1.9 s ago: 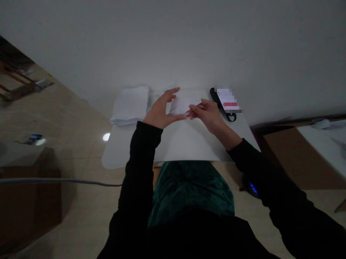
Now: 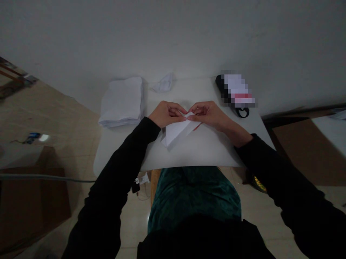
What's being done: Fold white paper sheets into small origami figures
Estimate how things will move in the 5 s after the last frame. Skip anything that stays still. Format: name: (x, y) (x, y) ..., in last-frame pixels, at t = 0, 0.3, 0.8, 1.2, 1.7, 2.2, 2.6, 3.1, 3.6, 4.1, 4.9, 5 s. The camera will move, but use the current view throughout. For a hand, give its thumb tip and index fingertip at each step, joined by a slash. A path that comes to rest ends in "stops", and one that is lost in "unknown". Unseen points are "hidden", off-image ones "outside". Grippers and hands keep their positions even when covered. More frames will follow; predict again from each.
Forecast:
white paper sheet folded as origami: (180, 128) (177, 128) (174, 127) (174, 128) (177, 130) (177, 132) (179, 110) (187, 115) (188, 117) (191, 121) (193, 122) (193, 123)
left hand: (187, 120)/(186, 115) (185, 121)/(184, 115) (183, 117)/(182, 114) (184, 114)/(182, 115) (186, 120)/(185, 121) (186, 120)/(185, 121) (178, 110)/(171, 88) (179, 111)/(179, 103) (184, 110)/(178, 109) (183, 111)/(180, 110) (182, 115)/(184, 112) (182, 115)/(184, 113)
right hand: (188, 119)/(189, 115) (188, 121)/(188, 116) (188, 119)/(188, 117) (187, 121)/(187, 120) (187, 119)/(187, 116) (186, 122)/(186, 126) (188, 112)/(189, 110) (188, 113)/(188, 113) (186, 112)/(185, 104) (186, 110)/(183, 109) (186, 109)/(184, 111) (186, 109)/(184, 112)

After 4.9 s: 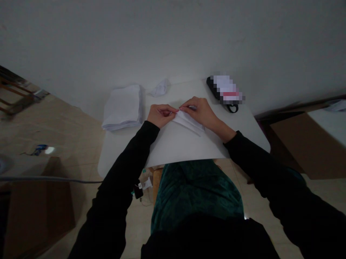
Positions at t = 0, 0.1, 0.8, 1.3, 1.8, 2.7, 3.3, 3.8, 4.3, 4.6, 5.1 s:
white paper sheet folded as origami: (187, 121) (188, 121) (187, 123) (178, 95) (180, 90) (175, 92) (166, 95) stops
left hand: (177, 114)/(178, 112) (176, 115)/(179, 113) (180, 115)/(175, 114) (164, 99)/(165, 98) (170, 105)/(169, 96) (162, 93)/(157, 93) (177, 104)/(173, 97) (177, 105)/(178, 102) (182, 107)/(179, 101) (182, 108)/(179, 102) (180, 108)/(178, 102)
right hand: (180, 109)/(179, 111) (180, 109)/(178, 112) (181, 112)/(180, 114) (195, 90)/(195, 92) (194, 94)/(195, 95) (190, 100)/(191, 96) (180, 112)/(178, 111) (180, 109)/(182, 110) (180, 107)/(186, 108) (181, 108)/(187, 105) (178, 117)/(184, 112)

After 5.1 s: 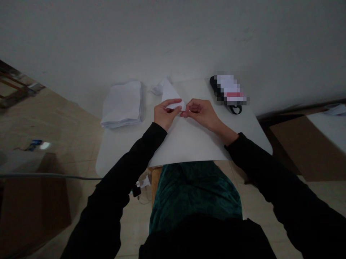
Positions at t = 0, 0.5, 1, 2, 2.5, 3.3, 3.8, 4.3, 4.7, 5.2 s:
white paper sheet folded as origami: (171, 94) (170, 94) (178, 97) (189, 109) (192, 108) (193, 112) (193, 112) (186, 117) (181, 110) (180, 102)
left hand: (182, 107)/(180, 100) (184, 107)/(181, 99) (177, 101)/(171, 88) unknown
right hand: (181, 116)/(187, 111) (184, 108)/(187, 106) (187, 104)/(190, 108) (195, 102)/(197, 102) (199, 100)/(199, 100) (199, 105)/(201, 101) (198, 104)/(199, 103) (191, 112)/(192, 111) (187, 108)/(189, 109) (187, 103)/(188, 106)

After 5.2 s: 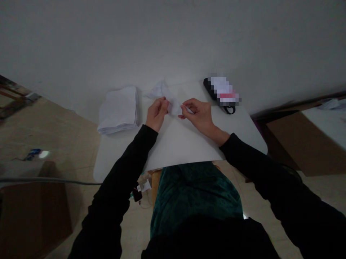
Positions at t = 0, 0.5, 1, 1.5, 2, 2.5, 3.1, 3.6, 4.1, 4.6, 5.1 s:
white paper sheet folded as origami: (174, 105) (169, 102) (174, 109) (181, 114) (179, 112) (175, 104) (178, 114) (183, 121) (180, 116) (179, 115) (172, 109)
left hand: (167, 101)/(167, 104) (174, 104)/(167, 106) (174, 105)/(167, 104) (178, 114)/(174, 105) (174, 112)/(176, 105) (174, 106)/(164, 98) (173, 107)/(172, 104) (181, 113)/(180, 111) (185, 115)/(180, 113) (178, 107)/(173, 104) (162, 101)/(163, 105)
right hand: (181, 107)/(182, 108) (177, 112)/(176, 115) (175, 111)/(176, 111) (183, 111)/(179, 109) (184, 109)/(182, 107) (181, 110)/(177, 104) (181, 105)/(182, 105) (180, 106)/(182, 108) (183, 103)/(186, 105) (178, 112)/(184, 114) (176, 109)/(178, 119)

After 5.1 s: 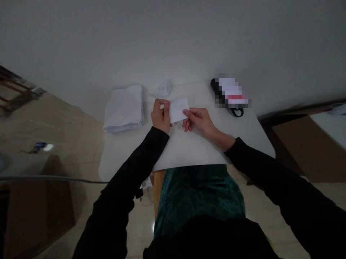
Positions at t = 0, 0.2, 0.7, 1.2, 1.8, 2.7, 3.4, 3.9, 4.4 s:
white paper sheet folded as origami: (178, 110) (183, 110) (181, 111) (182, 115) (181, 120) (184, 117) (181, 125) stops
left hand: (169, 102)/(169, 105) (177, 105)/(173, 108) (184, 109)/(179, 109) (177, 113)/(178, 116) (183, 127)/(181, 122) (178, 119)/(175, 113) (173, 127)/(176, 127) (176, 130)/(175, 131) (175, 124)/(172, 127)
right hand: (183, 110)/(185, 121) (187, 107)/(188, 115) (186, 109)/(186, 115) (185, 113)/(186, 120) (182, 119)/(181, 119) (184, 116)/(190, 110) (186, 136)/(182, 128) (185, 127)/(185, 129) (183, 122)/(187, 125)

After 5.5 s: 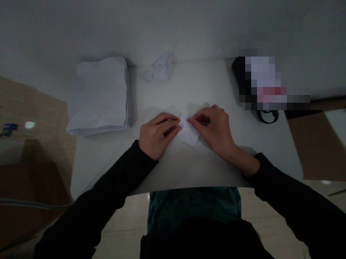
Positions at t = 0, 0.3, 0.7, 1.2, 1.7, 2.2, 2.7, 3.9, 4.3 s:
white paper sheet folded as origami: (188, 130) (188, 131) (188, 133) (188, 130) (187, 129) (186, 130) (186, 128) (177, 134) (193, 127)
left hand: (182, 128)/(182, 124) (181, 127)/(182, 122) (182, 129)/(186, 127) (179, 129)/(182, 126) (165, 128)/(178, 123) (179, 130)/(181, 127) (165, 128)/(179, 126) (178, 138)/(182, 131) (196, 130)/(184, 134)
right hand: (189, 118)/(194, 123) (189, 118)/(193, 121) (188, 124)/(186, 125) (199, 129)/(195, 124) (202, 127)/(198, 124) (196, 134)/(186, 128) (201, 133)/(189, 128) (190, 139)/(182, 135) (190, 135)/(194, 128)

